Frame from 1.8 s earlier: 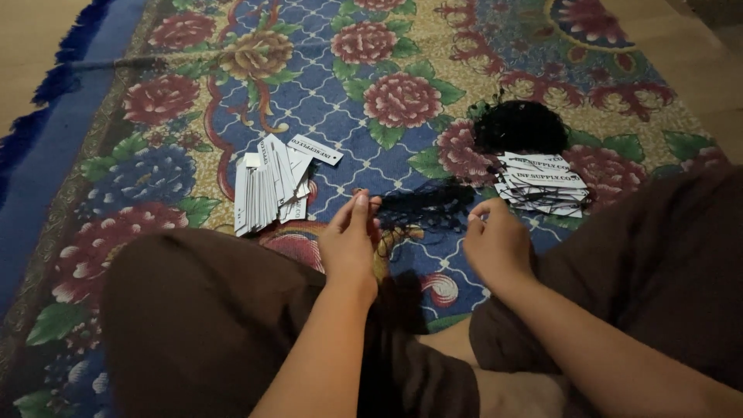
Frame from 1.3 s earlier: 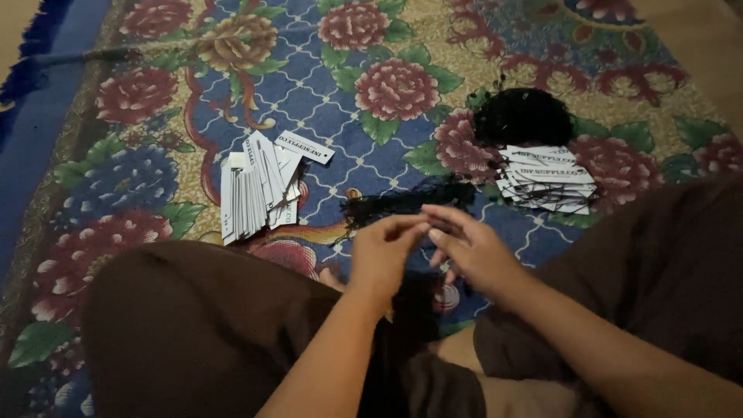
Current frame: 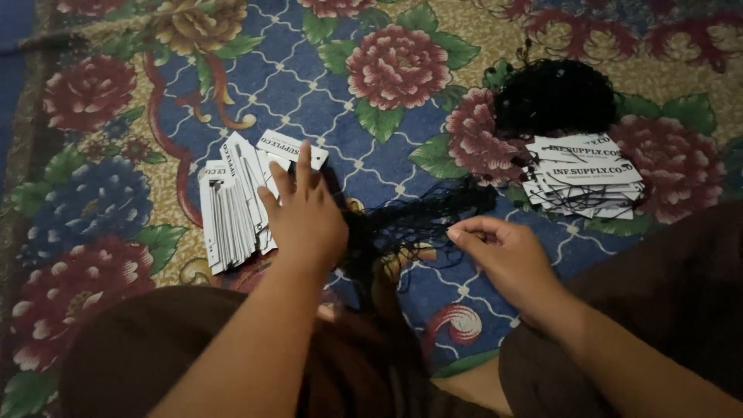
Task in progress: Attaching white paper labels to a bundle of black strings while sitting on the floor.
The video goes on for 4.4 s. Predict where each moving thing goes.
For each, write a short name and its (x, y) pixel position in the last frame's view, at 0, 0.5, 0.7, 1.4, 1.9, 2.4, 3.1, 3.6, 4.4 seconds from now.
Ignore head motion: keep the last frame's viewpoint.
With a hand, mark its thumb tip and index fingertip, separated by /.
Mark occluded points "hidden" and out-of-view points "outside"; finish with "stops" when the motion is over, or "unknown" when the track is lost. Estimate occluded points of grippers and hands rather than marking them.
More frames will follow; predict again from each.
white paper label: (291, 149) (373, 172) (389, 210) (440, 255) (445, 271) (443, 274) (495, 265) (473, 255) (463, 263)
left hand: (323, 203)/(314, 176) (367, 177)/(366, 179) (389, 218)/(379, 195) (444, 262)/(437, 247) (433, 264)/(439, 252) (428, 255)/(429, 256) (348, 234)/(349, 222) (454, 281)/(461, 272) (458, 262)/(451, 251)
right hand: (456, 240)/(454, 235) (461, 237)/(460, 231) (464, 235)/(462, 231) (454, 256)/(448, 251) (458, 261)/(446, 253) (457, 252)/(441, 265) (507, 226)/(506, 221) (497, 225)/(497, 223) (466, 246)/(474, 241)

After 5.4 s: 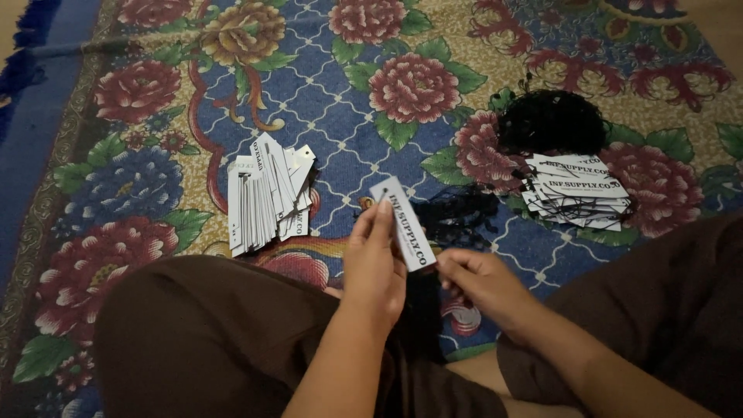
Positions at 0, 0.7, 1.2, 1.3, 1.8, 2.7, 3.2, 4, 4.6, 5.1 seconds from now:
white paper label: (403, 223) (454, 290) (409, 226) (405, 227) (449, 261) (396, 219) (444, 267) (434, 253) (428, 251) (414, 246)
black string: (387, 201) (386, 201) (386, 202) (382, 203) (446, 232) hidden hidden (418, 219) (412, 221) (391, 221)
left hand: (382, 203)/(387, 203) (457, 267)/(456, 266) (387, 212)/(397, 208) (381, 214)/(393, 208) (441, 243)/(442, 240) (367, 211)/(380, 202) (445, 245)/(443, 242) (424, 226)/(426, 231) (416, 233)/(399, 227) (397, 229)/(401, 226)
right hand: (442, 262)/(434, 274) (479, 227)/(468, 230) (451, 250)/(415, 275) (445, 266)/(417, 282) (455, 248)/(423, 235) (443, 264)/(428, 269) (472, 234)/(464, 235) (443, 261)/(434, 254) (454, 258)/(440, 250) (440, 274)/(425, 255)

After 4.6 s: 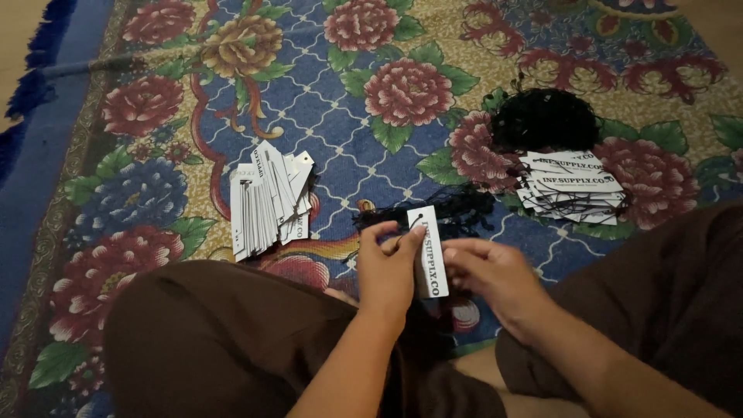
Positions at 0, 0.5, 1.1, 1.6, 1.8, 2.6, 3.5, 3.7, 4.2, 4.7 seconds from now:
white paper label: (427, 252) (414, 247) (437, 231) (474, 218) (500, 194) (567, 167) stops
black string: (412, 223) (391, 224) (398, 222) (441, 217) (465, 189) (530, 173) hidden hidden hidden hidden
left hand: (416, 234)/(400, 229) (397, 232)/(401, 229) (416, 222)/(411, 231) (446, 227)/(437, 233) (433, 220)/(423, 227) (413, 227)/(415, 236) (413, 250)/(401, 243) (418, 257)/(412, 250) (418, 272)/(410, 249) (321, 205)/(268, 192)
right hand: (454, 258)/(441, 251) (441, 275)/(426, 257) (471, 244)/(463, 237) (504, 215)/(497, 225) (535, 197)/(523, 205) (606, 163)/(596, 175) (570, 168)/(583, 149) (486, 204)/(484, 196) (461, 262)/(446, 251) (466, 253)/(452, 248)

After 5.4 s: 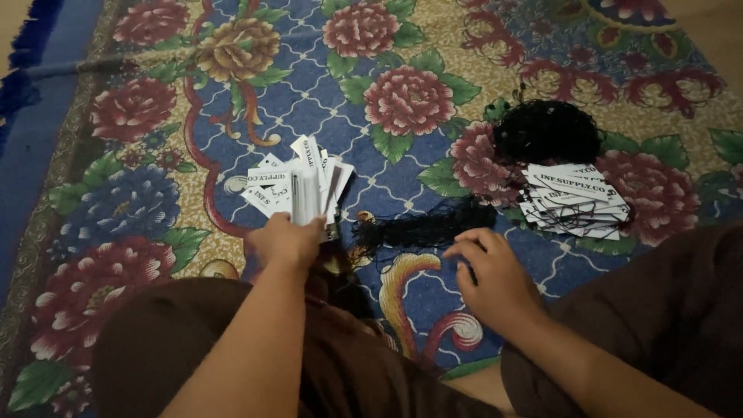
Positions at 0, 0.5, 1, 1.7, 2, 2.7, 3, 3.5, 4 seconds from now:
white paper label: hidden hidden hidden hidden (297, 205) (377, 220) (352, 231) (381, 248) (389, 235)
left hand: (318, 219)/(287, 218) (295, 226)/(283, 225) (288, 216)/(251, 225) (313, 217)/(294, 227) (305, 213)/(298, 224) (389, 236)/(381, 209) (374, 246)/(334, 200) (390, 254)/(384, 211) (405, 245)/(372, 188)
right hand: (463, 266)/(447, 260) (465, 265)/(450, 258) (466, 262)/(451, 256) (454, 275)/(460, 261) (460, 272)/(461, 269) (463, 269)/(463, 259) (477, 261)/(475, 247) (467, 254)/(477, 234) (446, 251)/(447, 239)

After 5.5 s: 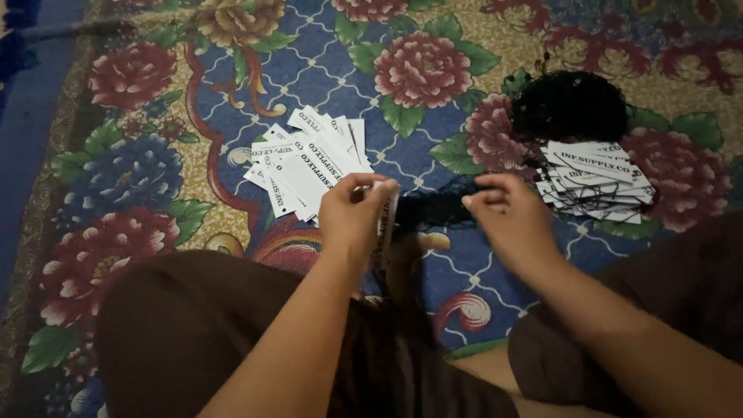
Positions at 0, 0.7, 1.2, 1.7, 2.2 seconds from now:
white paper label: (385, 228) (379, 217) (400, 240) (435, 284) (435, 311)
black string: hidden (437, 188) (452, 188) (451, 232) (469, 262)
left hand: (393, 184)/(389, 182) (375, 172)/(362, 177) (406, 190)/(395, 196) (437, 229)/(440, 224) (461, 262)/(460, 255)
right hand: (464, 202)/(477, 184) (436, 191)/(436, 185) (478, 180)/(477, 179) (459, 241)/(453, 236) (478, 278)/(475, 265)

